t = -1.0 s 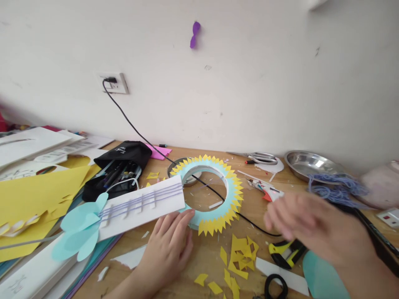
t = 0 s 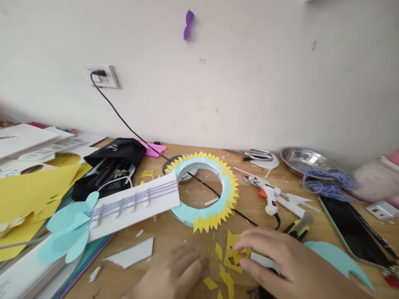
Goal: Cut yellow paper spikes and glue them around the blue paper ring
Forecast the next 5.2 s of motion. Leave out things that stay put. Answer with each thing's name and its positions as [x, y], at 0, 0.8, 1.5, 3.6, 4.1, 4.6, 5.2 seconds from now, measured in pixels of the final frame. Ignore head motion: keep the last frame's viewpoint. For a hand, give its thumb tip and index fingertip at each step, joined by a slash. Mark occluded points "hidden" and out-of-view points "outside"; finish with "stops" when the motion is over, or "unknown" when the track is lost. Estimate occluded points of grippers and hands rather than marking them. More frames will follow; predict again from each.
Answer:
white hot glue gun: [268, 192] [268, 192] [268, 192] [268, 192] [268, 192] [268, 192] [281, 165]
small yellow paper spike: [196, 275] [196, 275] [196, 275] [200, 272] [198, 269] stops
left hand: [201, 269]/[199, 274] [195, 292]/[209, 278] outside [193, 277]/[195, 270] [187, 277]/[196, 273] [190, 277]/[200, 271] [188, 270]/[195, 275]
right hand: [241, 259]/[230, 257] [227, 259]/[222, 259] [238, 242]/[238, 250] [270, 235]/[273, 251] [308, 234]/[283, 228] [283, 200]/[291, 209] [274, 178]/[272, 181]

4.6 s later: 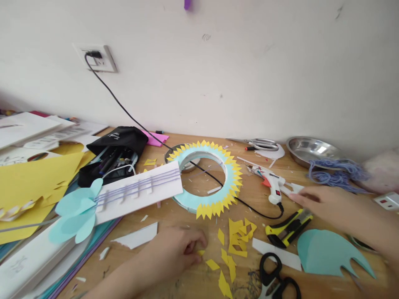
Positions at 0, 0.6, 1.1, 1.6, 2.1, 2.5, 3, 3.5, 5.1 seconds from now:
white hot glue gun: [273, 181] [291, 154] [250, 187] [235, 201] [229, 203] [253, 187] [272, 177] [268, 179] [268, 179]
small yellow paper spike: [201, 252] [201, 251] hidden hidden hidden hidden [191, 224] [198, 212] [199, 210]
left hand: [193, 260]/[202, 255] [191, 253]/[198, 258] [171, 215]/[184, 215] [174, 212]/[186, 215] [175, 213]/[186, 217] [172, 212]/[180, 220] [180, 235]/[192, 234] [186, 210]/[197, 217] [191, 218]/[198, 219]
right hand: [288, 190]/[296, 199] [280, 168]/[277, 171] [245, 200]/[252, 194] [256, 201]/[252, 204] [253, 202]/[247, 199] [249, 195]/[258, 195] [267, 180]/[270, 191] [265, 182]/[268, 194] [265, 183]/[268, 193]

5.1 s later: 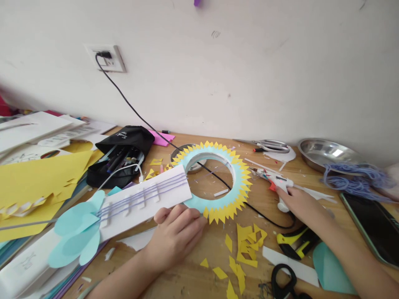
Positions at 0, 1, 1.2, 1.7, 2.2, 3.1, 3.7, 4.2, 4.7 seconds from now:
right hand: [275, 187]/[279, 198] [349, 209]/[370, 205] [347, 209]/[370, 207] outside outside/[385, 224] outside/[385, 227] outside/[393, 237] outside outside

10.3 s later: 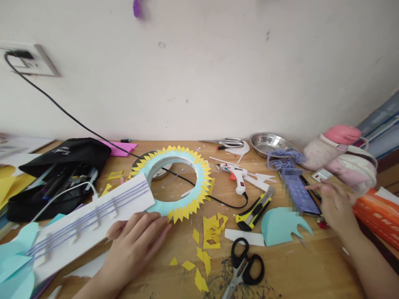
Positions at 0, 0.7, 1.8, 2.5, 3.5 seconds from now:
right hand: [321, 188]/[306, 191] [317, 186]/[306, 192] [331, 197]/[317, 202] [325, 192]/[309, 196] [324, 190]/[312, 194]

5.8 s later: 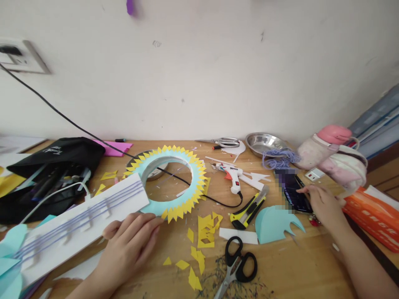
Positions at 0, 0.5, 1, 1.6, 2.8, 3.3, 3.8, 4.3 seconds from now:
left hand: [152, 226]/[164, 221] [153, 226]/[163, 221] [152, 227]/[163, 221] [151, 227]/[162, 221] [151, 225]/[163, 221] [148, 231]/[162, 226] stops

